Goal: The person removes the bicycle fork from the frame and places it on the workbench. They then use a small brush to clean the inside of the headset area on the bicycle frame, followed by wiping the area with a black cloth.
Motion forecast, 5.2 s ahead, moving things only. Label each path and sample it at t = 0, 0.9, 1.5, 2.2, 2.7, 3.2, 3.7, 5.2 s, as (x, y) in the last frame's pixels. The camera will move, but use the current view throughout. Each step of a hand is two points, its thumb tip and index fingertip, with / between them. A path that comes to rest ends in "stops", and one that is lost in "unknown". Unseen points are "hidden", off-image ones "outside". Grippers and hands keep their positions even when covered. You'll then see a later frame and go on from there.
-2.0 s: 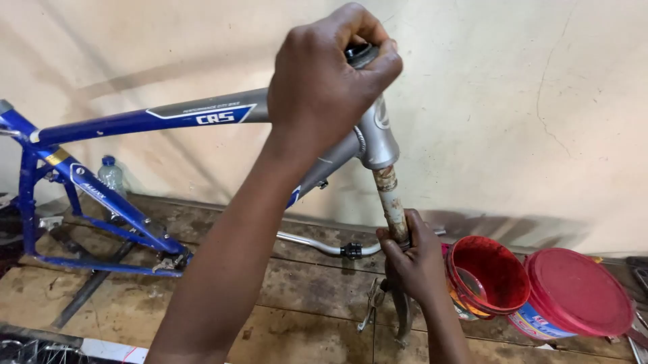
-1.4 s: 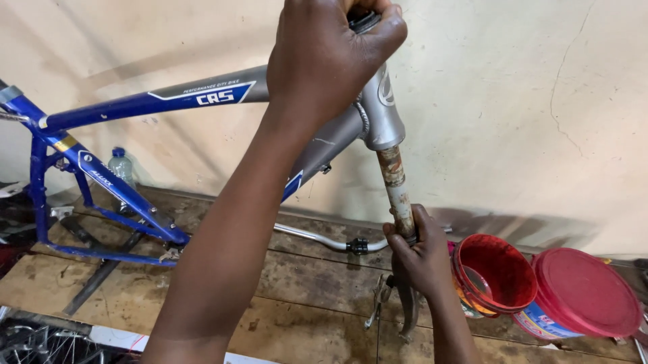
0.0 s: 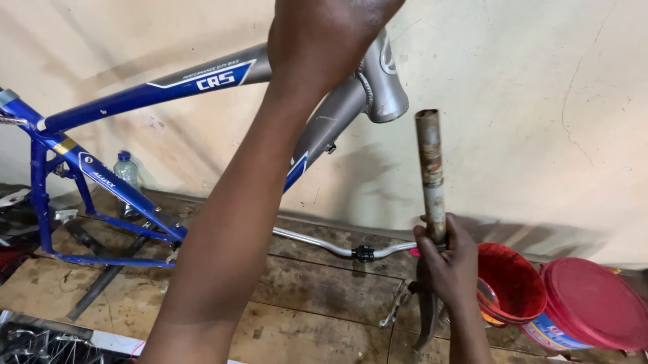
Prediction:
grey bicycle fork with rusty steerer tube: (437, 246) (453, 238) (455, 238) (450, 235) (453, 240) (479, 247) (441, 264) (344, 303)
blue and silver Giant bicycle frame: (216, 78) (292, 91) (307, 87) (307, 86) (310, 180) stops
left hand: (395, 7)/(358, 16) (437, 46)/(430, 51) (437, 52)/(428, 41) (440, 60)/(414, 33) (424, 216)/(414, 221) (470, 305)/(457, 274) (421, 304)/(418, 289) (317, 331)/(315, 328)
right hand: (418, 230)/(422, 225) (430, 234)/(458, 214) (433, 233)/(458, 213) (430, 233)/(453, 214) (433, 236)/(465, 211) (466, 250)/(499, 208) (458, 272)/(470, 234) (359, 309)/(365, 300)

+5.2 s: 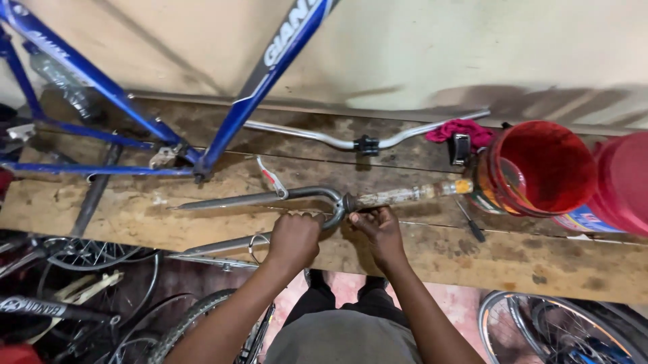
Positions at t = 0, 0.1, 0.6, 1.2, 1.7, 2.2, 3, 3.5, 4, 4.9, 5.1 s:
grey bicycle fork with rusty steerer tube: (339, 205) (327, 208) (296, 217) (292, 219) (300, 221) stops
open red bucket: (535, 172) (535, 172) (535, 172) (535, 172) (535, 172) (535, 172) (535, 172) (533, 172) (534, 170) (452, 172) (442, 171)
left hand: (308, 239)/(307, 236) (298, 240)/(302, 233) (262, 244)/(265, 241) (263, 232)/(273, 225) (320, 233)/(316, 207) (453, 231)/(433, 239) (439, 246)/(442, 233) (424, 242)/(426, 231) (381, 224)/(384, 214) (357, 215)/(361, 204) (359, 216)/(363, 205)
right hand: (353, 216)/(362, 204) (339, 220)/(348, 207) (310, 233)/(316, 225) (324, 238)/(326, 238) (375, 240)/(380, 247) (461, 230)/(455, 248) (522, 218)/(494, 223) (567, 216)/(509, 218) (547, 201)/(519, 213) (470, 211)/(457, 219) (460, 207)/(449, 216)

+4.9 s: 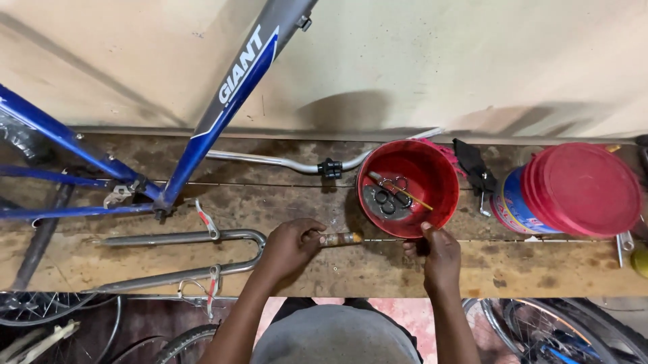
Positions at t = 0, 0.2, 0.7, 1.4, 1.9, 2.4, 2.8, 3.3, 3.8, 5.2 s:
blue and silver Giant bicycle frame: (233, 89) (233, 89) (233, 89) (233, 89) outside outside (299, 49) (345, 99) (341, 125) (327, 147)
left hand: (320, 239)/(324, 228) (322, 240)/(326, 229) (323, 227)/(326, 220) (301, 52)/(250, 8) (311, 43)/(291, 19) (340, 99)/(328, 73) (363, 138)/(358, 113) (377, 174)/(375, 152) (367, 175)/(374, 145) (397, 169)/(404, 134)
right hand: (426, 226)/(417, 235) (418, 223)/(409, 231) (416, 209)/(401, 231) (449, 189)/(461, 187) (420, 185)/(420, 182) (450, 168)/(451, 160) (462, 114)/(499, 78) (473, 127)/(501, 106) (458, 143)/(475, 126) (432, 169)/(447, 147)

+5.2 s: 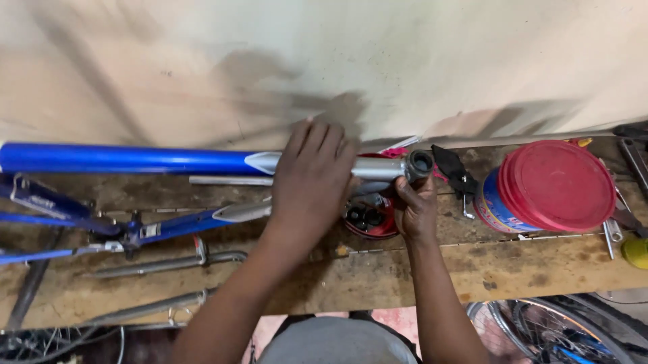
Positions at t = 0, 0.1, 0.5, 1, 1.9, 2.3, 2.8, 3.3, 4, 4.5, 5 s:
blue and silver Giant bicycle frame: (299, 165) (296, 163) (307, 163) (307, 172) (315, 187) (313, 185) (315, 189) (315, 189) (318, 184) (317, 181) (315, 190)
open red bucket: (372, 202) (372, 202) (372, 202) (384, 199) (397, 208) stops
thin dark headset ring: (421, 162) (421, 162) (421, 162) (421, 162) (421, 162) (421, 162) (447, 177) (458, 178) hidden hidden hidden
left hand: (353, 184)/(351, 151) (360, 189)/(347, 162) (351, 169)/(349, 173) (354, 168)/(348, 171) (354, 179)/(358, 185) (351, 181)/(354, 190) (353, 186)/(354, 195) (354, 187)/(357, 192) (352, 185)/(355, 189) (354, 183)/(354, 193) (354, 188)/(357, 196)
right hand: (395, 179)/(408, 156) (395, 176)/(408, 154) (398, 193)/(431, 167) (414, 206)/(421, 194) (435, 212)/(438, 202) (429, 203)/(444, 198) (431, 192)/(434, 179) (455, 179)/(451, 182) (424, 202)/(426, 195) (424, 194)/(427, 177) (424, 194)/(423, 186)

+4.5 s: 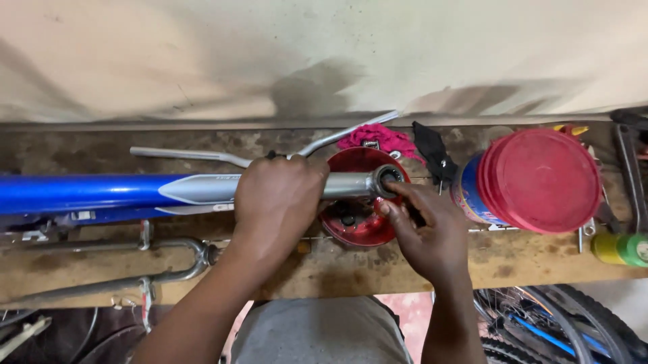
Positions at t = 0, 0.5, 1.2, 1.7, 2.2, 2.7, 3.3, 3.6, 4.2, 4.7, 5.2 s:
blue and silver Giant bicycle frame: (248, 187) (247, 198) (252, 197) (251, 196) (251, 201) (250, 201) (259, 200) (257, 199) (257, 197) (249, 196) (247, 194)
left hand: (303, 184)/(303, 194) (303, 189)/(307, 199) (302, 188)/(308, 200) (302, 190)/(308, 198) (302, 194)/(304, 200) (300, 184)/(310, 184) (310, 175)/(309, 179) (321, 194)/(308, 181) (328, 197)/(308, 180) (314, 179)/(301, 186) (303, 179)/(310, 177)
right hand: (384, 203)/(388, 183) (385, 200)/(386, 190) (398, 200)/(393, 197) (399, 201)/(399, 193) (408, 198)/(409, 182) (394, 211)/(396, 199) (392, 203)/(396, 196) (395, 198)/(399, 198) (398, 202)/(408, 201) (390, 209)/(392, 208) (397, 204)/(398, 201)

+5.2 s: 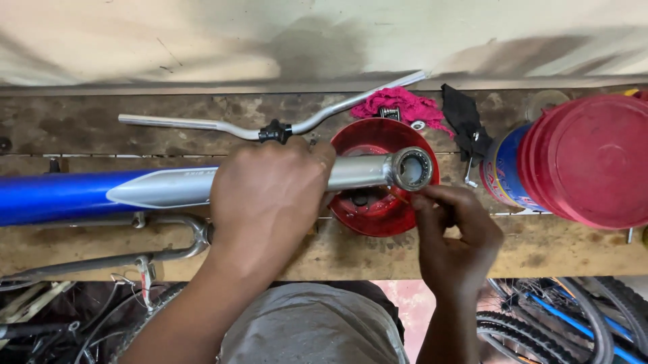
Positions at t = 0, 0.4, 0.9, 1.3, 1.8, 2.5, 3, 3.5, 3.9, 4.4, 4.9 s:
blue and silver Giant bicycle frame: (233, 183) (234, 187) (235, 188) (234, 188) (233, 186) (233, 186) (229, 180) (233, 174) (232, 174) (240, 161) (243, 167)
caged ball bearing ring: (412, 169) (412, 169) (413, 166) (412, 167) (412, 166) (455, 175) (389, 196) hidden hidden hidden hidden
left hand: (303, 164)/(312, 161) (299, 169)/(310, 166) (301, 166)/(310, 162) (302, 166)/(309, 166) (298, 170)/(308, 166) (301, 165)/(310, 164) (302, 166)/(309, 166) (299, 161)/(306, 168) (299, 166)/(306, 181) (301, 153)/(307, 167) (302, 154)/(310, 168)
right hand: (421, 196)/(423, 193) (397, 195)/(402, 183) (398, 189)/(407, 181) (399, 186)/(413, 185) (395, 183)/(405, 185) (459, 193)/(468, 193) (383, 206)/(392, 206) (405, 205)/(410, 202) (378, 198)/(385, 195) (367, 205)/(375, 202) (365, 196)/(377, 193)

